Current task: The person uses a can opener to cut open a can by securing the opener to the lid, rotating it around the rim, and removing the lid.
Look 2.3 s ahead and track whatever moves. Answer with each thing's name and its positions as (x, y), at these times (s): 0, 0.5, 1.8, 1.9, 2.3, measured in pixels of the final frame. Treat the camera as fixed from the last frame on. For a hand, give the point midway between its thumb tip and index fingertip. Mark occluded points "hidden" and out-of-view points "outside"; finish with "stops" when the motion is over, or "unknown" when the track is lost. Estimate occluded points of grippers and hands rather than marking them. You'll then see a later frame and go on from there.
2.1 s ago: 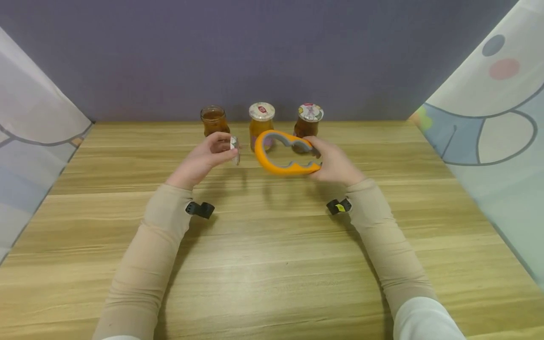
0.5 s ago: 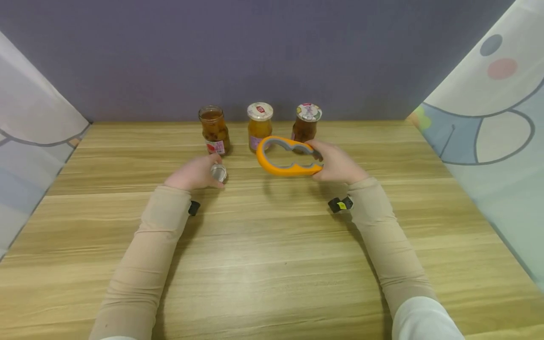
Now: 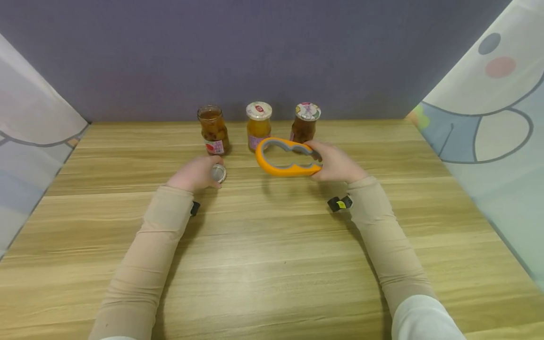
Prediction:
orange and gray jar opener: (289, 158) (290, 157) (305, 151) (307, 150) (316, 146)
left hand: (218, 176) (220, 177) (230, 161) (229, 158) (243, 145)
right hand: (308, 161) (308, 160) (326, 159) (327, 159) (337, 156)

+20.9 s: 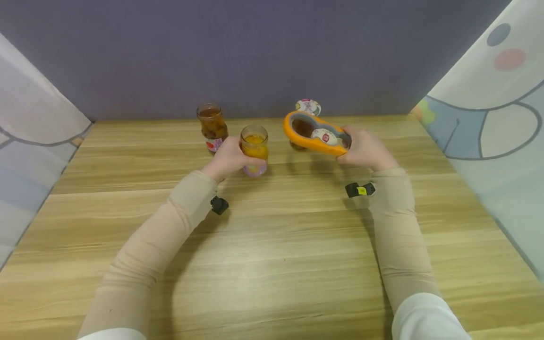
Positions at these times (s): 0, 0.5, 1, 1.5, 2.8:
orange and gray jar opener: (316, 134) (316, 139) (315, 142) (313, 145) hidden
glass jar of yellow fruit with purple label: (254, 153) (257, 141) (263, 135) (262, 131) hidden
left hand: (261, 155) (265, 141) (269, 133) (268, 127) unknown

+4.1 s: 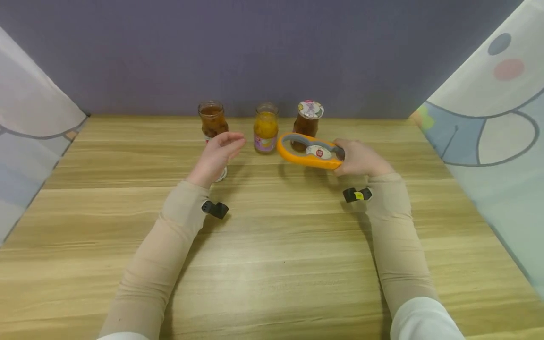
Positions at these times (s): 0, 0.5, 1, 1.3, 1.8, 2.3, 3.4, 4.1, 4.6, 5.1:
orange and gray jar opener: (310, 151) (303, 151) (286, 149) (275, 151) (268, 154) (268, 160) (268, 169) (275, 159) (298, 144) (313, 138)
white jar lid with red logo: (319, 152) (312, 152) (296, 151) (286, 153) (280, 156) (280, 160) (280, 166) (279, 164) (275, 173) (269, 167)
left hand: (240, 136) (250, 142) (266, 150) (270, 149) (269, 152) (270, 154) unknown
right hand: (336, 160) (331, 158) (313, 157) (302, 156) (293, 159) (289, 161) (293, 162) (299, 156) (321, 147) (339, 146)

